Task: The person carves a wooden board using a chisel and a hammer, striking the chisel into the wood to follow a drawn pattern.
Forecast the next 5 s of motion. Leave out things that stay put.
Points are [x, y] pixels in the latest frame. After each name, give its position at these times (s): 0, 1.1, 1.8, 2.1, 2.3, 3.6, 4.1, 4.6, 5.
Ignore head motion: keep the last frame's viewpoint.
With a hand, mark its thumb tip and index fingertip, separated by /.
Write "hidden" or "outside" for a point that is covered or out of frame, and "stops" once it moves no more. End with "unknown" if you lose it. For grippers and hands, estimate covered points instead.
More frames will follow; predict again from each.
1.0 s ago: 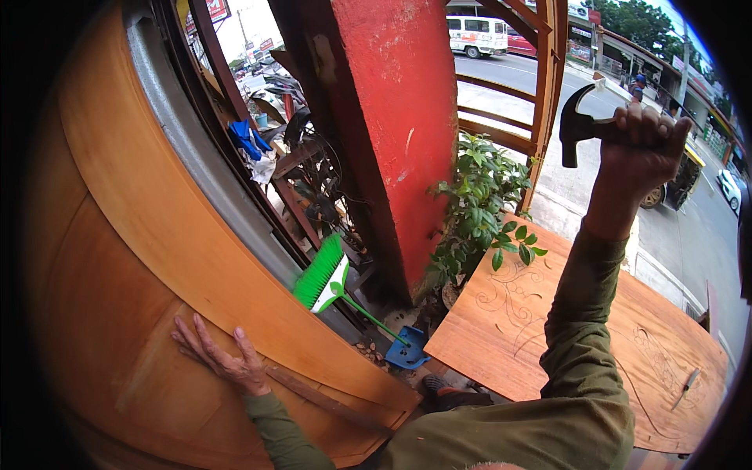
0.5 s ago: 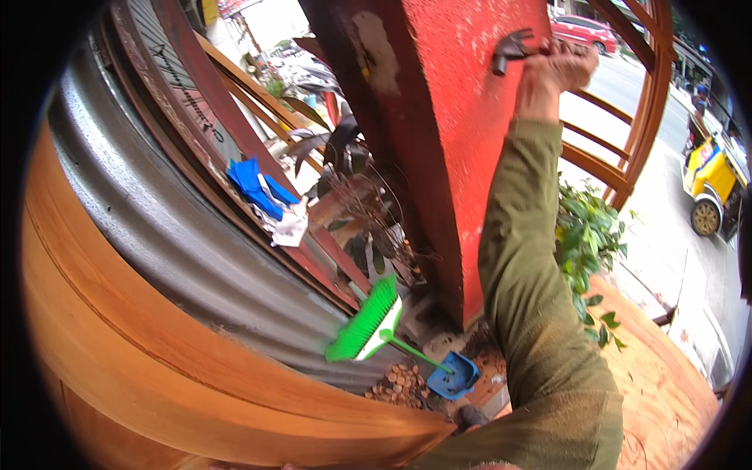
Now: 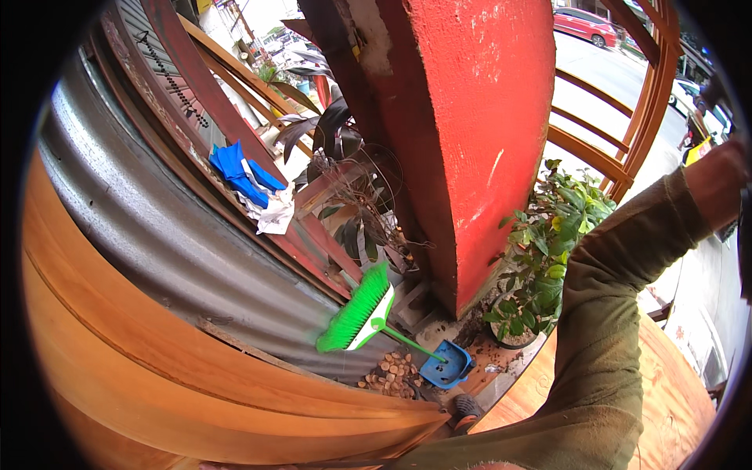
claw hammer with wooden handle: hidden outside outside outside outside [668, 287] [549, 49] hidden [556, 94]
left hand: [278, 464]/[217, 463] outside outside outside outside [232, 467]/[187, 454] [258, 466]/[193, 459] outside/[189, 466] outside/[189, 467]

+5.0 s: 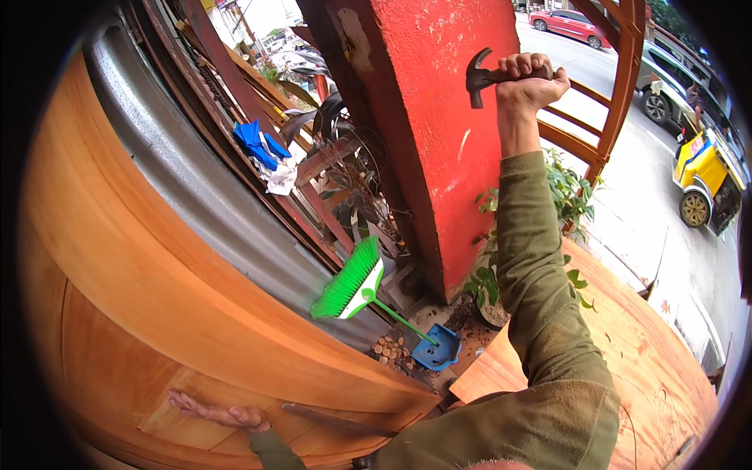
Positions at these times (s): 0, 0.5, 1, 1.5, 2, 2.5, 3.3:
claw hammer with wooden handle: [496, 76] [432, 439] outside outside outside outside outside
left hand: [231, 411]/[180, 396] [336, 465]/[335, 414] outside outside outside outside outside
right hand: [562, 70]/[534, 67] [573, 423]/[513, 446] outside outside outside outside outside

